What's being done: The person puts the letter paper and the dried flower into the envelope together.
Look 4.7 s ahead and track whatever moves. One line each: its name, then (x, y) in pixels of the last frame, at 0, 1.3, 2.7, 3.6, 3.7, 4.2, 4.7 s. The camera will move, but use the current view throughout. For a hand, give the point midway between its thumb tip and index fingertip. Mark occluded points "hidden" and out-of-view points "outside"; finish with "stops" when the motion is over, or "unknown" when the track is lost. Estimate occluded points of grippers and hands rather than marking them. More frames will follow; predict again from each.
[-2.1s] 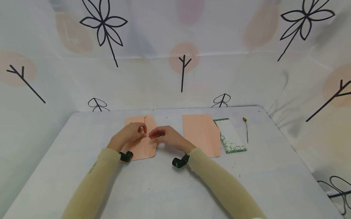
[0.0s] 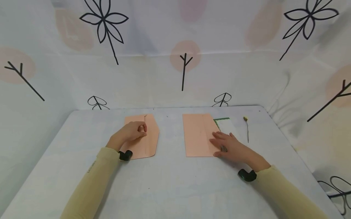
left hand: (150, 134) (180, 133) (206, 137) stops

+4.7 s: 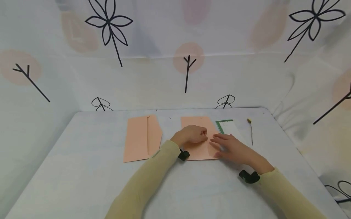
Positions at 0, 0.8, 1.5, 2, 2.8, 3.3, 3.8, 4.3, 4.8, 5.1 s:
green-bordered letter paper: (233, 134) (233, 134) (233, 136) (233, 136) (235, 134) (233, 130) (227, 130) (218, 136) (216, 137) (215, 138)
right hand: (218, 149) (238, 134) (240, 135) (243, 136) (247, 132) (245, 128) (240, 127) (231, 134) (227, 135) (225, 135)

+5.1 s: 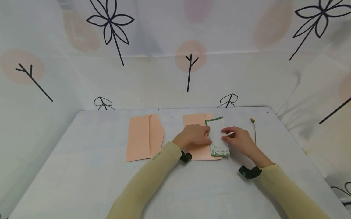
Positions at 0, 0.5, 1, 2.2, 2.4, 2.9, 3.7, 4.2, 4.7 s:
right hand: (228, 135) (227, 136) (224, 134) (220, 135) (220, 135) (219, 133) (224, 134) (240, 129) (261, 124)

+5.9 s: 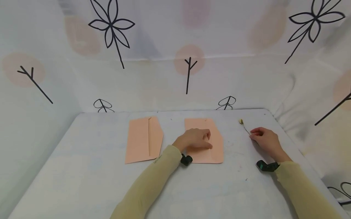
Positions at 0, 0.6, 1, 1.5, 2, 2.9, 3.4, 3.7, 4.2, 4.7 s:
dried yellow flower: (248, 132) (248, 131) (247, 128) (245, 127) (239, 128) (226, 132) (219, 135) (216, 137) (213, 139) (213, 139)
right hand: (257, 134) (257, 134) (256, 132) (252, 132) (243, 132) (230, 138) (223, 140) (220, 140) stops

